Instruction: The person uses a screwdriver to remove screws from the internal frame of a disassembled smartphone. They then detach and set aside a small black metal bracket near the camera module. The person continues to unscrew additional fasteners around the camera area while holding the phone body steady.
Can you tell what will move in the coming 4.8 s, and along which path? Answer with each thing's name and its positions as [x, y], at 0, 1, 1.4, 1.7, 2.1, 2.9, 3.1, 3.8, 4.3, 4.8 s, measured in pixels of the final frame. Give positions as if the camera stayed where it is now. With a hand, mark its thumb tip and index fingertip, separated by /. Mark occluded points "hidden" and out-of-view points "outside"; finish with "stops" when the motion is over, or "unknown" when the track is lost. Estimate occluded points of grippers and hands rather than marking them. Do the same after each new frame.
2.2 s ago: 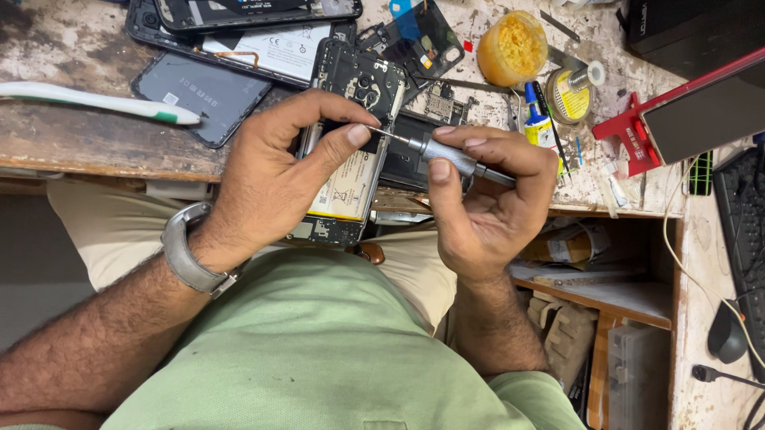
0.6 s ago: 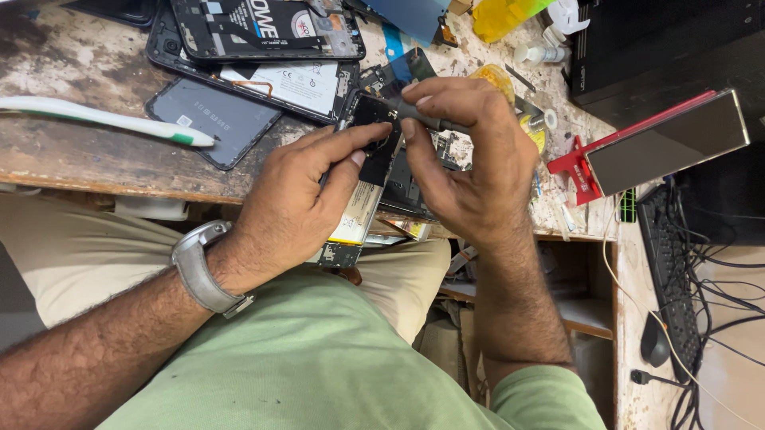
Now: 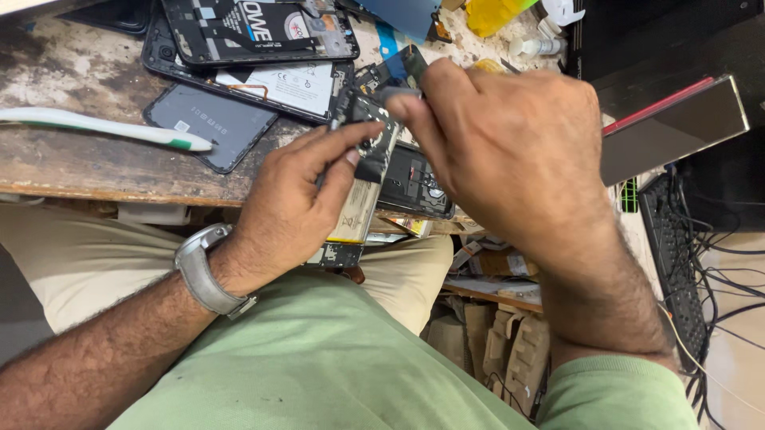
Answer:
opened smartphone with white and yellow battery: [362, 182] [349, 178] [354, 175] [352, 177] [350, 169] [310, 149] [316, 150] [342, 137] [340, 138] [350, 151]
silver precision screwdriver: [403, 96] [444, 175] [454, 194] [442, 203] [459, 185] [517, 176] [513, 174] [430, 156] [427, 163] [457, 154]
left hand: [354, 158]/[377, 128] [343, 158]/[365, 127] [356, 166]/[367, 115] [358, 167]/[372, 115] [345, 151]/[345, 146] [302, 130]/[309, 93] [313, 133]/[319, 104] [362, 143]/[371, 126] [361, 145]/[363, 134] [345, 135]/[327, 38]
right hand: [392, 106]/[424, 84] [460, 109]/[475, 97] [452, 194]/[469, 185] [438, 203]/[452, 193] [461, 184]/[485, 182] [534, 183]/[552, 181] [522, 176]/[542, 174] [437, 161]/[460, 157] [429, 173]/[455, 168] [453, 162]/[488, 156]

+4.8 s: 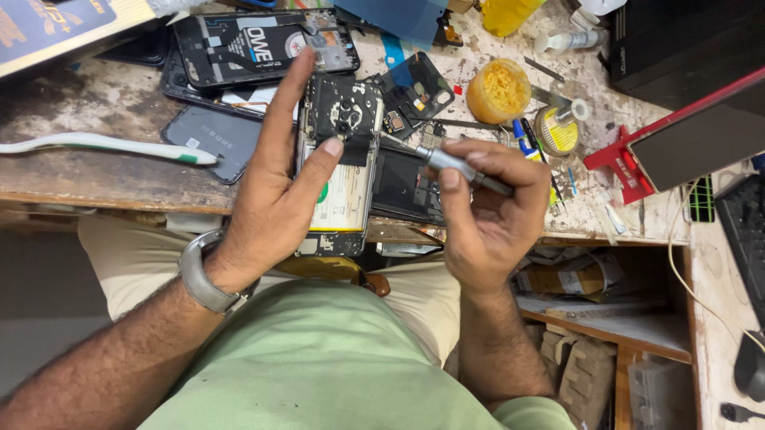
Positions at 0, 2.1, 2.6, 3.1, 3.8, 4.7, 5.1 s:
opened smartphone with white and yellow battery: [341, 165] [331, 185] [329, 185] [332, 189] [341, 176] stops
silver precision screwdriver: [449, 164] hidden hidden hidden [449, 213] [427, 190] [420, 193]
left hand: [337, 150]/[310, 61] [328, 174]/[294, 93] [327, 174]/[292, 100] [324, 173]/[283, 109] [334, 160]/[337, 135] [355, 167]/[364, 159] [353, 167]/[361, 160]

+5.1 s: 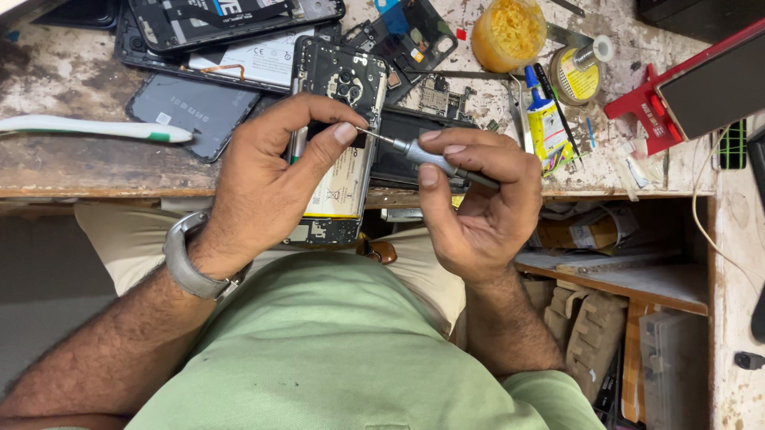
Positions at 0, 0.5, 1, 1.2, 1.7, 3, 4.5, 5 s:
opened smartphone with white and yellow battery: [335, 148] [335, 147] [335, 148] [335, 147] [336, 154] [332, 157] [318, 142] [319, 143]
silver precision screwdriver: [428, 156] [426, 155] [424, 157] [416, 155] [467, 116] [416, 73] [407, 54] [422, 146]
left hand: [350, 131]/[358, 122] [345, 127]/[355, 120] [345, 127]/[355, 121] [344, 129]/[355, 123] [349, 136]/[359, 129] [343, 143]/[354, 135] [322, 125]/[334, 126] [323, 119]/[341, 118]
right hand: [428, 165]/[465, 157] [426, 165]/[465, 156] [422, 165]/[458, 162] [421, 168]/[457, 167] [466, 128]/[502, 120] [425, 79]/[419, 32] [416, 81]/[456, 42] [400, 154]/[468, 131]

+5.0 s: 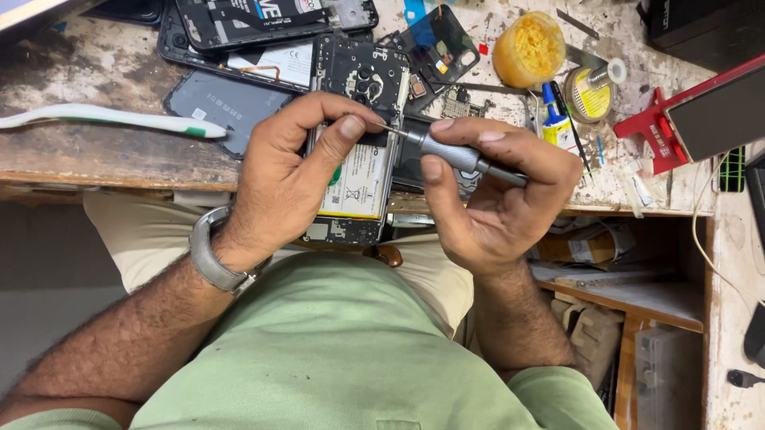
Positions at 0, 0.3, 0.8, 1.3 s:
right hand: [431, 160]/[501, 143] [432, 161]/[501, 145] [425, 165]/[486, 151] [438, 161]/[506, 148]

